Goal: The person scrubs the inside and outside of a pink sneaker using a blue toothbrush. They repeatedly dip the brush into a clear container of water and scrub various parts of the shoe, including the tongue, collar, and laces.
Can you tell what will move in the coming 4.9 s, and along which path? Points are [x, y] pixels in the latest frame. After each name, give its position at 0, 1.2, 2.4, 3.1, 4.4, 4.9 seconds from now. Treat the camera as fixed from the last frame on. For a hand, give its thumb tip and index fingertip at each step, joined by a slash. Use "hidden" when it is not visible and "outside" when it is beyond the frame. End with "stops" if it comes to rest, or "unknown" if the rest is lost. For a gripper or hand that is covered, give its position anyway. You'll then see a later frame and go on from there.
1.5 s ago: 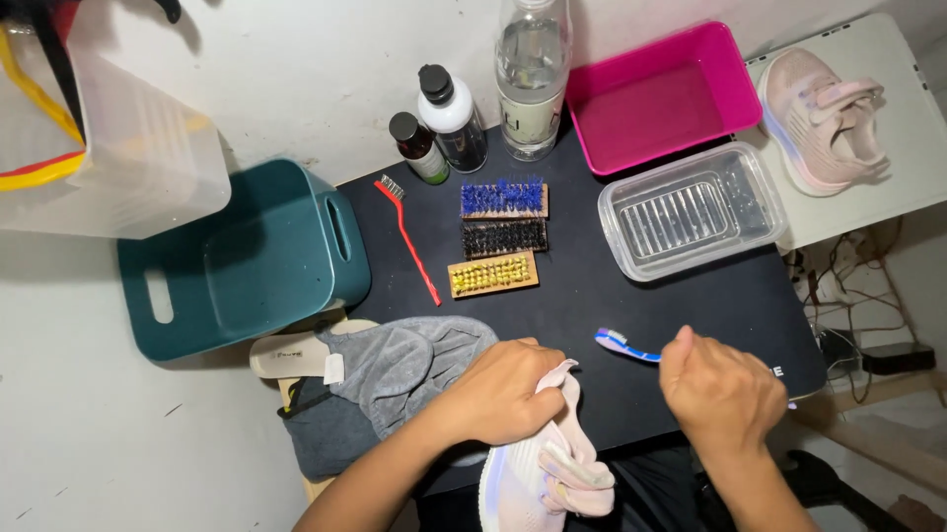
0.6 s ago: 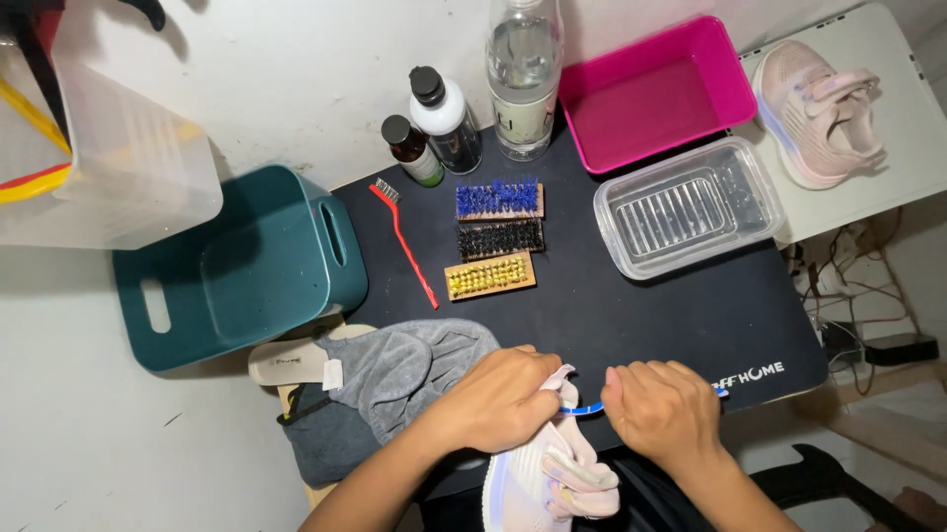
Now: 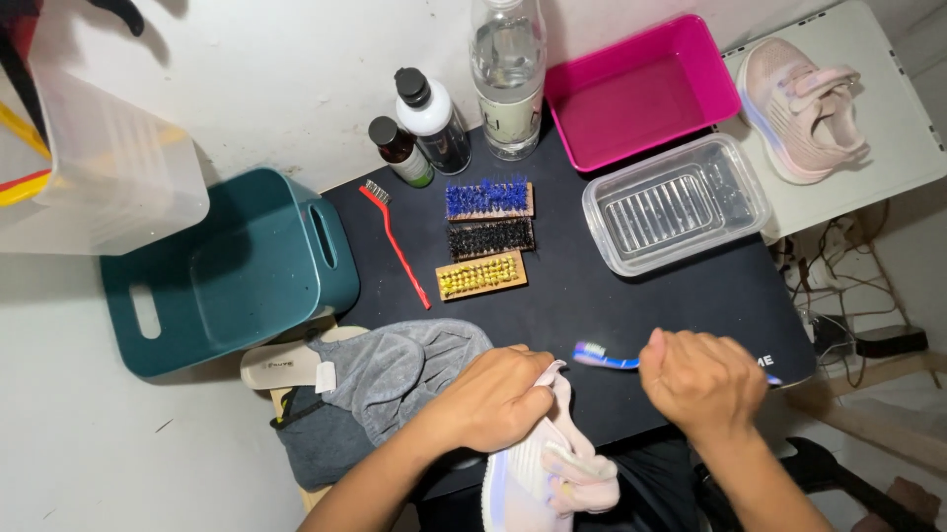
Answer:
pink sneaker: [545, 465] [542, 466] [544, 461] [543, 468] [531, 461] [477, 457]
blue toothbrush: [669, 366] [617, 403] [629, 408] [641, 403] [694, 356] [643, 375]
left hand: [546, 393]/[525, 398] [543, 393]/[522, 397] [545, 382]/[520, 395] [562, 355]/[518, 394] [540, 342]/[502, 382] [502, 322]/[540, 401]
right hand: [667, 334]/[675, 375] [600, 367]/[627, 399] [605, 370]/[635, 409] [633, 363]/[649, 409] [745, 325]/[730, 378] [659, 377]/[623, 403]

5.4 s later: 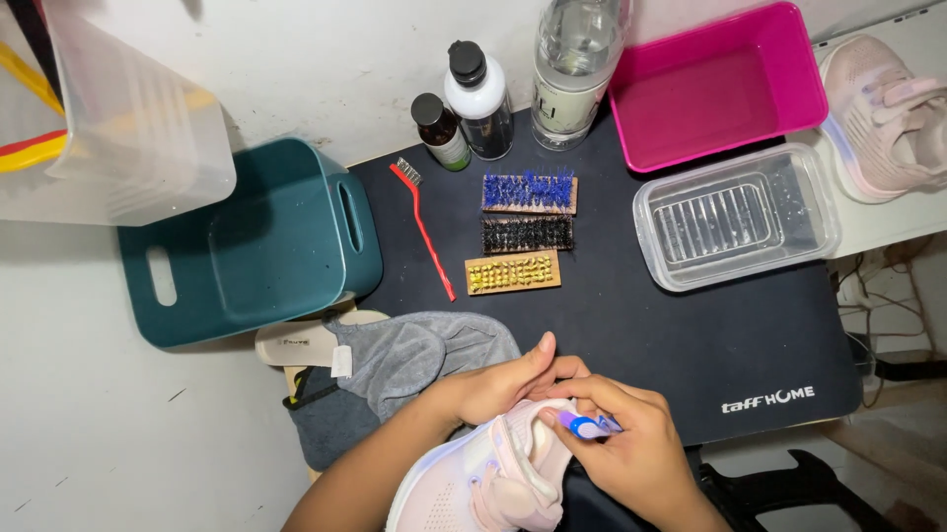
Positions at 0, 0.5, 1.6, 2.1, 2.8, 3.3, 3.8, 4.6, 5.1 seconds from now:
pink sneaker: [485, 476] [515, 435] [534, 371] [563, 372] [515, 355] [460, 343] [487, 365] [450, 363] [428, 368]
blue toothbrush: [595, 426] [654, 437] [747, 232] [747, 225] [807, 248] [680, 392] [611, 449] [564, 424] [526, 394]
left hand: [553, 333]/[591, 408] [519, 306]/[582, 368] [569, 428]/[547, 344] [595, 433]/[572, 348] [550, 408]/[526, 305] [420, 367]/[450, 314] [444, 372]/[487, 336] [415, 383]/[450, 328] [392, 400]/[413, 334]
right hand: [541, 420]/[544, 399] [604, 402]/[609, 410] [755, 236]/[765, 241] [753, 231]/[763, 238] [823, 267]/[819, 258] [693, 417]/[680, 390] [614, 461]/[608, 445] [570, 441]/[570, 424] [531, 423]/[537, 406]

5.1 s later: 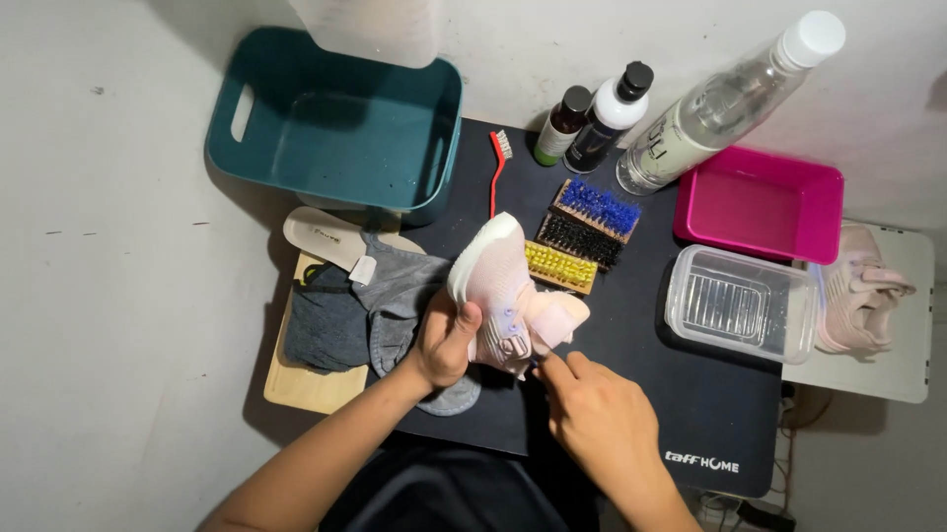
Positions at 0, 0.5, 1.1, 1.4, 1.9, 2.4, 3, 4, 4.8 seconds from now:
blue toothbrush: [550, 364] [558, 373] [584, 334] [575, 362] [542, 359] [552, 316] [582, 379] [572, 388] [577, 402]
left hand: [472, 304]/[495, 266] [470, 297]/[502, 267] [473, 264]/[521, 282] [475, 263]/[514, 271] [469, 249]/[523, 265] [470, 249]/[522, 259] [458, 269]/[501, 253] [466, 283]/[492, 256] [476, 309]/[504, 274]
right hand: [546, 389]/[555, 377] [563, 389]/[566, 374] [585, 362]/[584, 342] [570, 370]/[577, 372] [556, 368]/[562, 366] [563, 339]/[563, 322] [578, 392]/[590, 389] [575, 402]/[577, 383] [577, 413]/[579, 398]

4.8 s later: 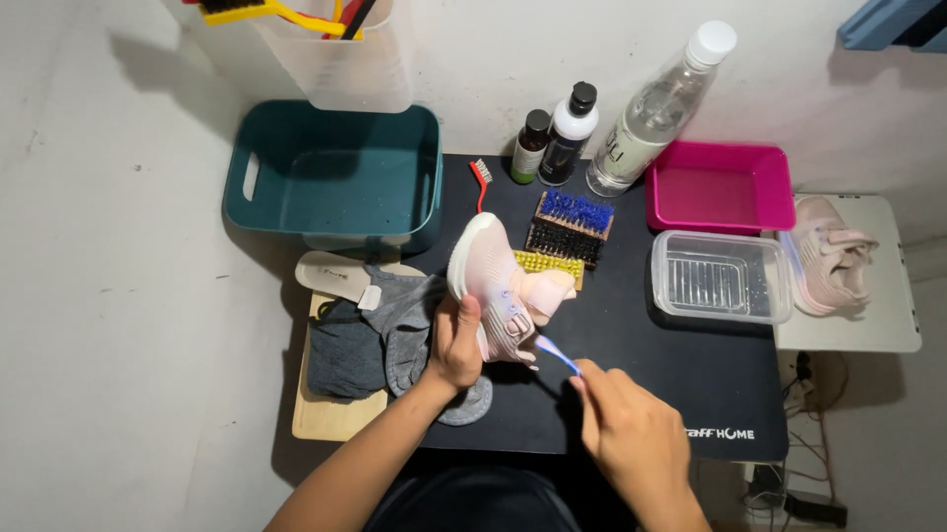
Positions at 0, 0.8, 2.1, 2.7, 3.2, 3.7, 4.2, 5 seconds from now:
pink sneaker: [499, 293] [485, 286] [482, 299] [486, 309] [479, 367] [469, 372] [427, 351] [382, 334]
blue toothbrush: [580, 374] [613, 376] [566, 366] [578, 364] [626, 380] [595, 391] [613, 369] [592, 366]
left hand: [473, 300]/[494, 270] [459, 297]/[475, 270] [446, 318]/[450, 281] [452, 330]/[446, 291] [488, 365]/[473, 313] [479, 354]/[490, 313] [428, 306]/[464, 302] [429, 303]/[436, 296]
right hand: [581, 384]/[581, 370] [609, 384]/[604, 364] [566, 376]/[574, 367] [588, 385]/[585, 360] [628, 390]/[616, 382] [594, 396]/[587, 389] [615, 372]/[608, 365] [593, 373]/[589, 363]

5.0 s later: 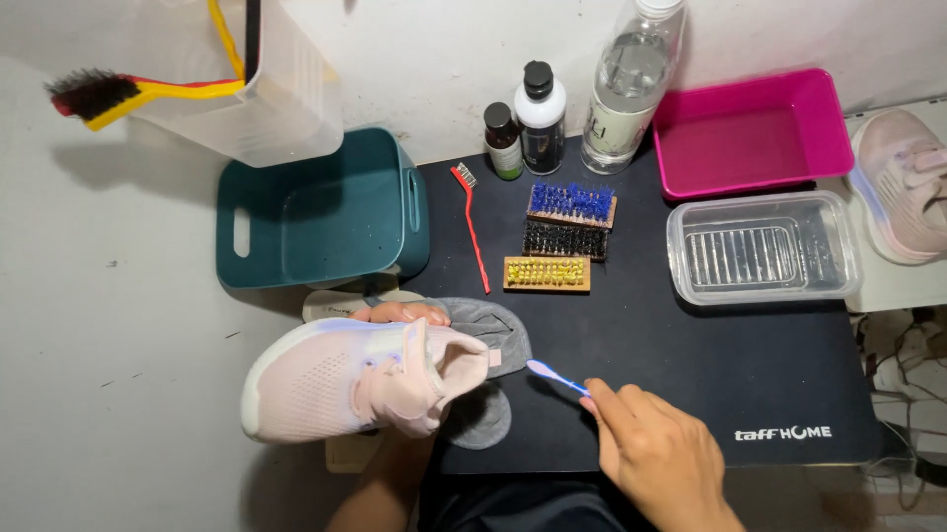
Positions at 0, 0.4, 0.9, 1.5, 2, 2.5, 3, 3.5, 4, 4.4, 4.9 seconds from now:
pink sneaker: [367, 381] [430, 409] [469, 412] [477, 397] [485, 396] [487, 386] [484, 404] [473, 412] [462, 427] [467, 417] [461, 416]
blue toothbrush: [589, 395] [558, 395] [564, 373] [571, 441] [584, 400] [583, 405] [629, 358] [615, 380] [596, 389] [652, 405] [627, 410]
left hand: [412, 340]/[421, 329] [469, 439]/[437, 344] [405, 389]/[491, 330] [439, 390]/[475, 319] [450, 393]/[479, 322] [452, 379]/[474, 316] [447, 383]/[485, 326] [429, 393]/[475, 331] [415, 402]/[469, 337] [418, 400]/[461, 328] [406, 420]/[437, 331]
right hand: [591, 402]/[586, 392] [535, 403]/[523, 351] [554, 371]/[535, 344] [579, 439]/[577, 432] [582, 416]/[590, 402] [585, 408]/[590, 391] [628, 362]/[630, 346] [616, 378]/[608, 369] [602, 396]/[592, 382] [653, 401]/[634, 397] [626, 411]/[617, 396]

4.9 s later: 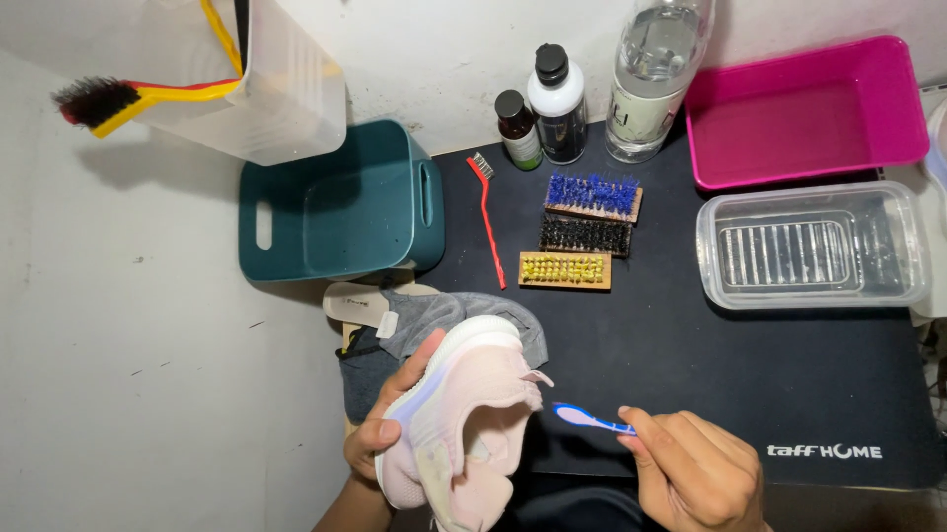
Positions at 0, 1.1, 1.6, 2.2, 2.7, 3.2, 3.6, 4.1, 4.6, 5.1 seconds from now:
pink sneaker: [459, 426] [466, 432] [472, 443] [533, 416] [535, 417] [528, 422] [533, 431] [529, 433] [524, 444] [453, 419]
blue toothbrush: [633, 432] [623, 422] [640, 449] [667, 422] [645, 433] [693, 444] [675, 461] [689, 468] [729, 442] [660, 349]
left hand: [400, 429]/[439, 336] [473, 386]/[509, 352] [505, 406]/[500, 462] [407, 341]/[453, 331] [567, 444]/[560, 419] [598, 488]/[581, 449] [604, 490]/[586, 471] [598, 482]/[590, 465] [581, 492]/[570, 472] [513, 473]/[507, 458]
right hand: [632, 434]/[624, 415] [618, 430]/[597, 439] [586, 459]/[604, 409] [597, 430]/[595, 397] [584, 433]/[590, 408] [694, 448]/[670, 438] [651, 448]/[674, 479] [678, 446]/[685, 470] [703, 421]/[703, 443] [626, 347]/[633, 328]

